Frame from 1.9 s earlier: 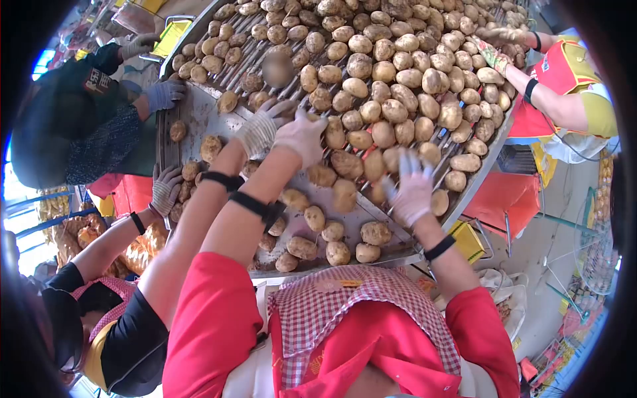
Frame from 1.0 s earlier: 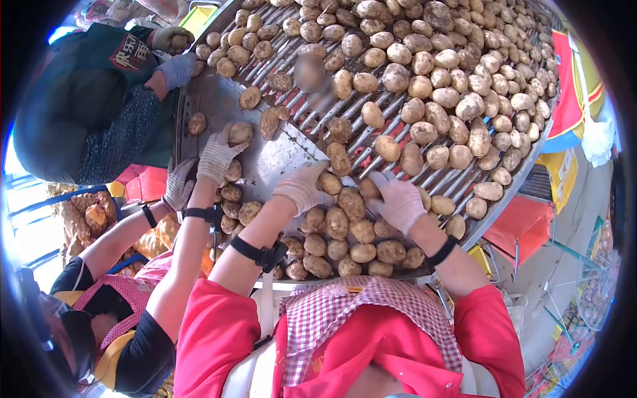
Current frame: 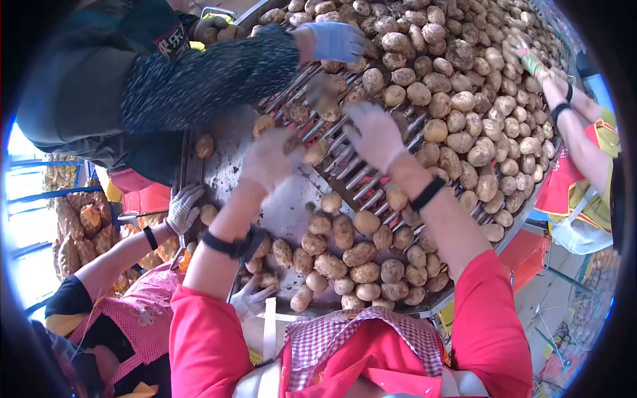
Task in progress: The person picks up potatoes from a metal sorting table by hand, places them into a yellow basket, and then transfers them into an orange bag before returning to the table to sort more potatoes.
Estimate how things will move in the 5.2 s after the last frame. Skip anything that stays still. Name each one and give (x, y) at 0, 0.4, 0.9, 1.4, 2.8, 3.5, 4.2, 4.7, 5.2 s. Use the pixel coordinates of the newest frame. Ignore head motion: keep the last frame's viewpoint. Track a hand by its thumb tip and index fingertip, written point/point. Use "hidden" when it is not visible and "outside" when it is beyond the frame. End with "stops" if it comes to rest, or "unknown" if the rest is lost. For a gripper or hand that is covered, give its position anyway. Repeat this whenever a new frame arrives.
rough brown potato: hidden hidden hidden (410, 266) (471, 337) hidden hidden hidden hidden
left hand: (299, 144)/(293, 123) (306, 156)/(297, 129) (319, 217)/(345, 223) (358, 272)/(361, 261) (357, 307)/(338, 292) (354, 305)/(340, 292) (414, 269)/(414, 254) (338, 240)/(338, 224) (370, 228)/(362, 202)
right hand: (347, 128)/(345, 115) (343, 162)/(341, 157) (382, 224)/(374, 209) (402, 273)/(406, 253) (481, 329)/(475, 326) (500, 358)/(496, 352) (427, 274)/(422, 261) (401, 263)/(405, 248) (423, 254)/(406, 248)

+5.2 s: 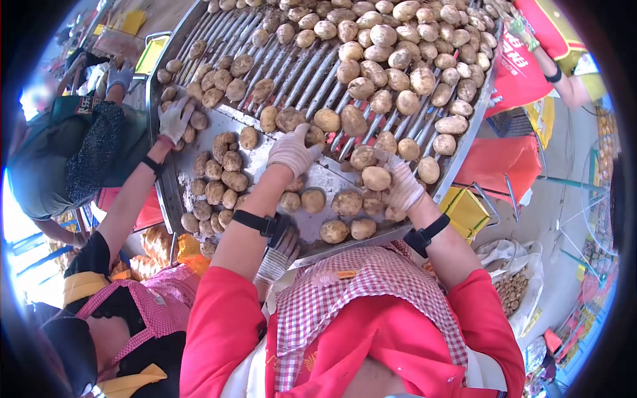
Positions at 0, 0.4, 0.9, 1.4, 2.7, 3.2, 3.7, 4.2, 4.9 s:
muddy knobbly potato: (364, 157) (400, 151) (475, 186) (513, 213) hidden hidden hidden hidden hidden
oval tan potato: (376, 178) (406, 184) (460, 208) (499, 229) hidden hidden hidden hidden hidden
oval yellow potato: hidden (324, 161) (434, 196) (501, 214) hidden hidden hidden hidden hidden
round brown potato: (314, 136) (334, 138) (419, 162) (490, 182) hidden hidden hidden hidden hidden
smooth tan potato: hidden hidden hidden hidden hidden hidden (386, 178) (434, 193) hidden
left hand: (320, 145)/(307, 127) (333, 135)/(340, 134) (414, 144)/(434, 142) (511, 194)/(506, 176) (422, 206)/(431, 179) (362, 207)/(357, 196) (321, 159)/(322, 132) (320, 158)/(325, 135) (362, 131)/(366, 112)
right hand: (376, 150)/(359, 151) (418, 145)/(392, 146) (486, 185)/(470, 178) (521, 215)/(514, 206) (544, 298)/(539, 290) (424, 181)/(430, 158) (385, 193)/(388, 161) (440, 181)/(431, 172) (430, 136)/(442, 119)

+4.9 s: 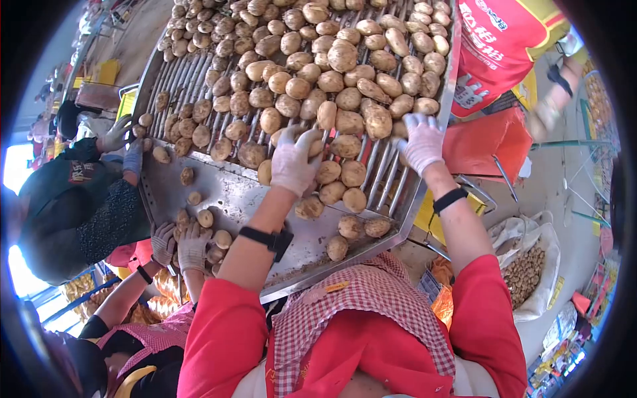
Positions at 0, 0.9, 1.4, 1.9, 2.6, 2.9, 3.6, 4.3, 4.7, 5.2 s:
round blemished potato: hidden (313, 138) (288, 134) (309, 187) (406, 225) (439, 239) (463, 278) (474, 261) (475, 238) hidden
long pale potato: hidden (371, 148) (387, 135) (406, 122) (462, 267) (482, 256) (491, 265) hidden hidden hidden
large pale potato: hidden hidden hidden (381, 103) (464, 239) (500, 236) (514, 248) hidden hidden hidden
left hand: (320, 153)/(318, 133) (302, 140)/(313, 124) (291, 137)/(286, 119) (294, 158)/(315, 163) (460, 261)/(464, 212) (446, 210)/(451, 218) (483, 254)/(480, 257) (467, 260)/(470, 237) (383, 223)/(380, 217) (372, 208)/(377, 180)
right hand: (396, 139)/(406, 118) (363, 138)/(358, 126) (392, 46)/(403, 29) (394, 110)/(375, 93) (466, 261)/(454, 222) (514, 241)/(488, 226) (528, 261)/(499, 235) (462, 283)/(481, 244) (496, 240)/(473, 222) (415, 220)/(419, 197)

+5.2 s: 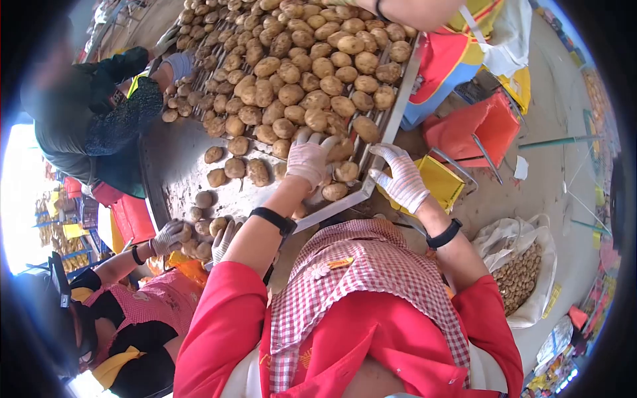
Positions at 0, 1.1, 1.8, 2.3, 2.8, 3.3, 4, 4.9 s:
left hand: (335, 165)/(338, 138) (222, 170)/(209, 159) (231, 164)/(231, 151) (269, 91)/(270, 77) (227, 197)/(230, 190) (272, 228)/(272, 205) (259, 212)/(251, 199) (337, 179)/(313, 150)
right hand: (373, 174)/(374, 150) (306, 164)/(304, 145) (309, 75)/(319, 58) (295, 121)/(300, 101) (346, 77)/(350, 54) (334, 117)/(335, 119) (306, 165)/(291, 150) (333, 153)/(320, 163)

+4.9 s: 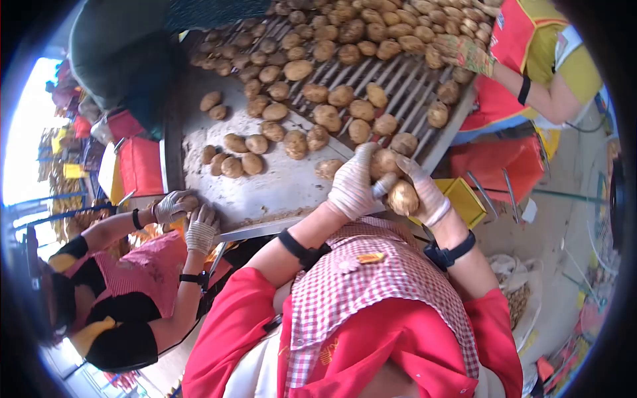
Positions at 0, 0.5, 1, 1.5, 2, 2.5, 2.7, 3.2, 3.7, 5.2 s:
mottled oval potato: (403, 197) (393, 195) (386, 177) (357, 156) (352, 145) (380, 159) (381, 150) hidden hidden hidden
mottled round potato: (385, 164) (372, 162) hidden hidden hidden hidden hidden hidden hidden hidden
oval tan potato: (273, 130) (273, 130) (273, 130) (272, 111) (287, 116) (313, 132) (366, 154) hidden hidden hidden
left hand: (394, 178)/(377, 143) (346, 158)/(347, 145) (273, 154)/(261, 138) (277, 123)/(269, 108) (272, 104)/(291, 103) (310, 121)/(317, 113) (368, 146)/(367, 128) (374, 117)/(382, 100) (308, 94)/(320, 103) (366, 137)/(356, 89)
right hand: (399, 152)/(379, 158) (393, 151)/(369, 160) (383, 140)/(371, 145) (363, 132)/(352, 138) (360, 120)/(351, 122) (367, 147)/(374, 133) (366, 165)/(375, 134) (448, 149)/(457, 129) (375, 107)/(371, 78) (353, 127)/(360, 91)

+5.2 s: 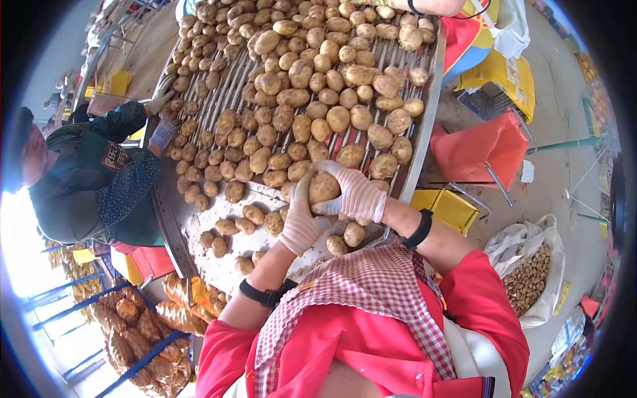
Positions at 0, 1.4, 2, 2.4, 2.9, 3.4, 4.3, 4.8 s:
round tan potato: (323, 189) (292, 174) (411, 203) hidden hidden hidden hidden hidden
round yellow potato: hidden hidden (322, 138) (321, 144) (318, 153) (429, 192) hidden hidden
left hand: (335, 209)/(311, 167) (276, 168)/(295, 159) (404, 205)/(399, 183) (330, 147)/(333, 132) (299, 142)/(326, 139) (302, 166)/(298, 157) (274, 250)/(266, 232) (228, 181)/(217, 166)
right hand: (318, 211)/(316, 167) (348, 112)/(331, 117) (410, 224)/(411, 189) (409, 162)/(411, 137) (340, 162)/(336, 131) (419, 196)/(423, 179) (298, 223)/(284, 210) (282, 141)/(286, 115)

